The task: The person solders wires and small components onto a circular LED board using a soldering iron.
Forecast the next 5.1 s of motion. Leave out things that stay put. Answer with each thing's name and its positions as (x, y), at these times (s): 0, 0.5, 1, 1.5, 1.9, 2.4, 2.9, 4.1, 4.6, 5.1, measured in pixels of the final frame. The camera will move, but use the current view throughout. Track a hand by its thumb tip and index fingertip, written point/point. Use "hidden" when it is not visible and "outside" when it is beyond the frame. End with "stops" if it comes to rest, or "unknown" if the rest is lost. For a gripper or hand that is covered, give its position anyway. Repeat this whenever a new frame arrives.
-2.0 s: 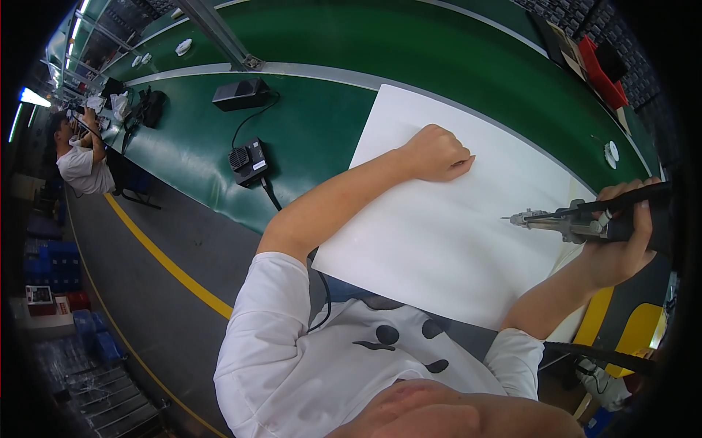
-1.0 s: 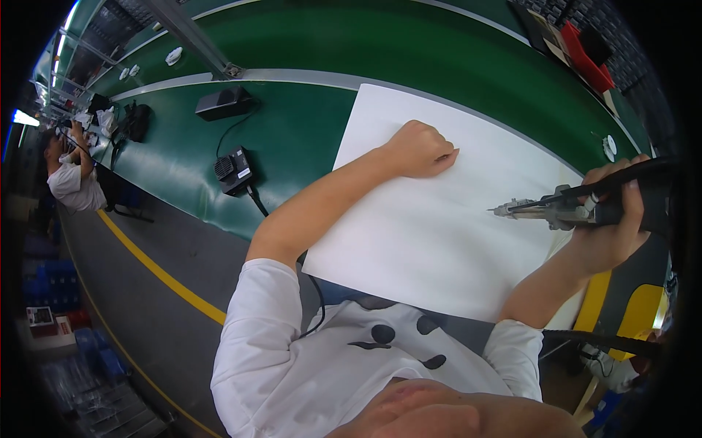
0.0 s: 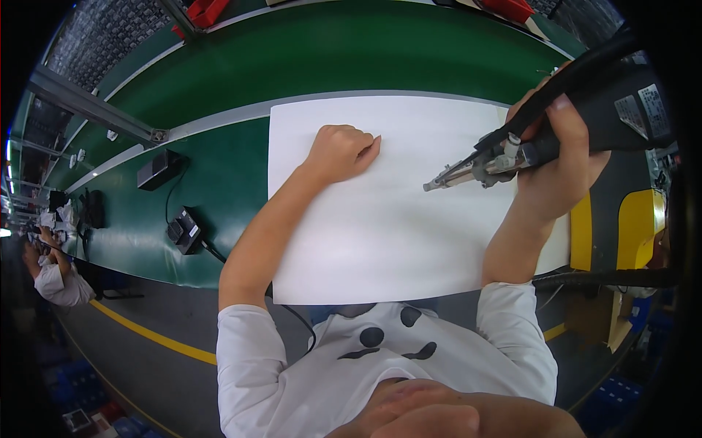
black electric screwdriver with metal feed nozzle: (543, 146) (541, 142) (547, 142) (546, 140) (546, 140) (545, 140) (545, 145) (533, 131) (570, 135) (573, 145)
round white LED board assembly with wire: (112, 135) (112, 135) (112, 135) (112, 135) (112, 135) (112, 135) (112, 135) (204, 63) (422, 147) (451, 162)
left hand: (374, 140)/(359, 153) (376, 139)/(358, 152) (374, 140)/(358, 153) (374, 140)/(357, 153) (374, 140)/(359, 152) (374, 139)/(358, 152) (371, 133)/(357, 146) (191, 66)/(187, 70) (371, 160)/(372, 169) (417, 201)/(430, 183)
right hand: (557, 90)/(556, 71) (550, 98)/(546, 63) (551, 89)/(555, 73) (550, 87)/(552, 69) (549, 87)/(552, 70) (551, 88)/(554, 70) (553, 90)/(556, 68) (568, 110)/(557, 79) (586, 107)/(575, 77) (587, 77)/(574, 77)

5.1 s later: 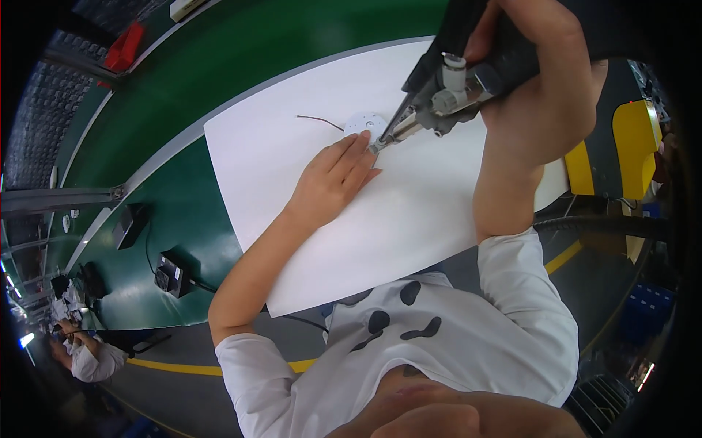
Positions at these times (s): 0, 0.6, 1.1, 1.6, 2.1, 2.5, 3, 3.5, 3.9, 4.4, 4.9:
black electric screwdriver with metal feed nozzle: (510, 66) (493, 58) (482, 55) (477, 57) (451, 65) (509, 49) (486, 53) (471, 52) (471, 47) (469, 49) (464, 53)
round white LED board assembly with wire: (365, 131) (356, 127) (350, 130) (351, 130) (349, 131) (375, 144) (384, 143) stops
left hand: (369, 170)/(374, 149) (373, 167)/(372, 147) (375, 168)/(377, 145) (375, 169)/(382, 140) (374, 168)/(377, 144) (378, 177)/(387, 158) stops

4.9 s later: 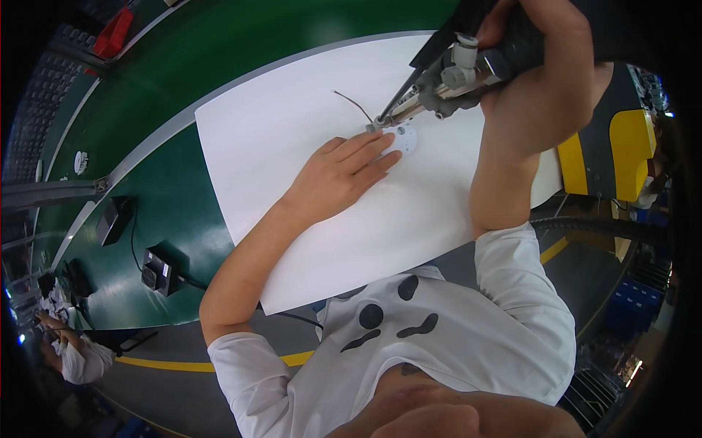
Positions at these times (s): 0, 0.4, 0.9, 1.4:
black electric screwdriver with metal feed nozzle: (517, 55) (512, 50) (480, 48) (557, 63)
round white LED board assembly with wire: (395, 137) (395, 138) (391, 138) (214, 27)
left hand: (378, 171)/(395, 154) (378, 171)/(394, 154) (372, 171)/(389, 155) (202, 62)/(193, 38)
right hand: outside outside outside (616, 38)/(582, 9)

